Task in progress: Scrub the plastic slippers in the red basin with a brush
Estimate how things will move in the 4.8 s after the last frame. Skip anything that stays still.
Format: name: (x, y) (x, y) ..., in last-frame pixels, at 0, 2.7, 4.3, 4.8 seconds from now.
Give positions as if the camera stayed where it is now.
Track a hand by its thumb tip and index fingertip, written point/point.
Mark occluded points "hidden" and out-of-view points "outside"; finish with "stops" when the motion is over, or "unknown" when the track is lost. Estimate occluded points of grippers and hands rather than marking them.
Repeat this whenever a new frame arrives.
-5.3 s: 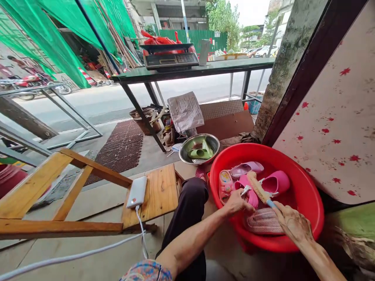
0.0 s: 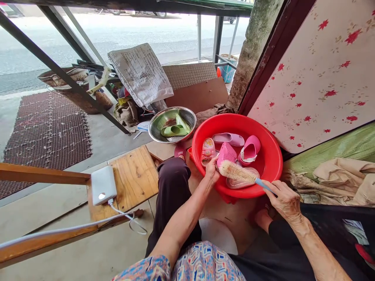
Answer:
scrub brush with blue handle: (246, 176) (235, 155) (246, 153) (239, 175)
right hand: (266, 187)/(261, 182) (246, 166)/(240, 160) (256, 164)/(253, 159) (258, 187)/(249, 180)

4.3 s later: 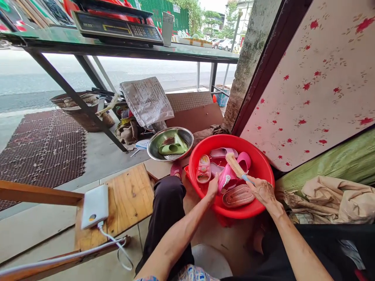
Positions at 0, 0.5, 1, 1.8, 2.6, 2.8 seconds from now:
scrub brush with blue handle: (239, 171) (234, 193) (236, 200) (239, 185) (244, 170) (241, 172)
right hand: (249, 182)/(246, 177) (251, 205)/(243, 198) (257, 211)/(246, 203) (255, 199)/(248, 193) (251, 186)/(249, 180) (251, 183)/(248, 179)

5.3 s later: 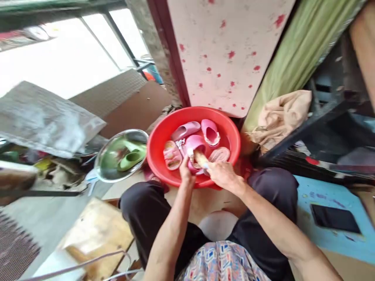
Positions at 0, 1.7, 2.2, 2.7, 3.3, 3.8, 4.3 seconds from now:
scrub brush with blue handle: (203, 162) (203, 154) (199, 158) (202, 151) (198, 150) (196, 140) (200, 133)
bright pink clog with white strap: (195, 151) hidden (191, 153) (176, 152) (178, 154) (185, 156) hidden
right hand: (208, 168)/(206, 166) (204, 156)/(206, 159) (201, 160)/(206, 164) (210, 158)/(206, 154) (211, 159)/(208, 154) (210, 148)/(207, 143) (211, 141)/(208, 137)

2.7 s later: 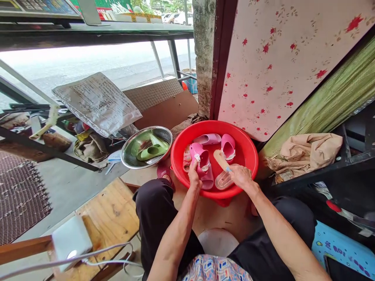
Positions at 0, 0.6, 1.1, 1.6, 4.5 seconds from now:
scrub brush with blue handle: (224, 164) (221, 163) (221, 153) (225, 148) (222, 151)
bright pink clog with white strap: (200, 158) (202, 161) (208, 164) hidden (206, 163)
left hand: (196, 160)/(195, 158) (192, 164)/(202, 160) (200, 166)/(202, 164) unknown
right hand: (230, 173)/(226, 168) (232, 174)/(229, 168) (233, 163)/(230, 158) (235, 157)/(232, 153) (233, 163)/(230, 158)

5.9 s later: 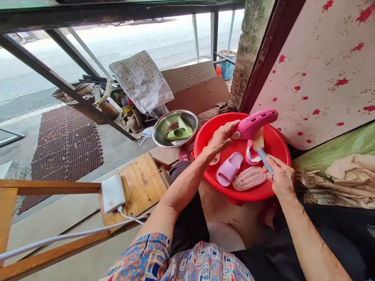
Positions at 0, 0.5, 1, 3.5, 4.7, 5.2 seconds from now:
scrub brush with blue handle: (261, 151) (262, 149) (262, 148) (260, 155) (248, 152) (238, 155)
bright pink clog with white strap: (255, 124) (255, 118) (256, 115) (166, 139) stops
bright pink clog with white strap: (253, 153) (253, 153) (253, 153) hidden (233, 160) (231, 158)
right hand: (265, 156)/(263, 155) (267, 158)/(266, 155) (266, 157)/(266, 153) (262, 161)/(262, 162) (257, 163)/(255, 161) (248, 166)/(247, 164)

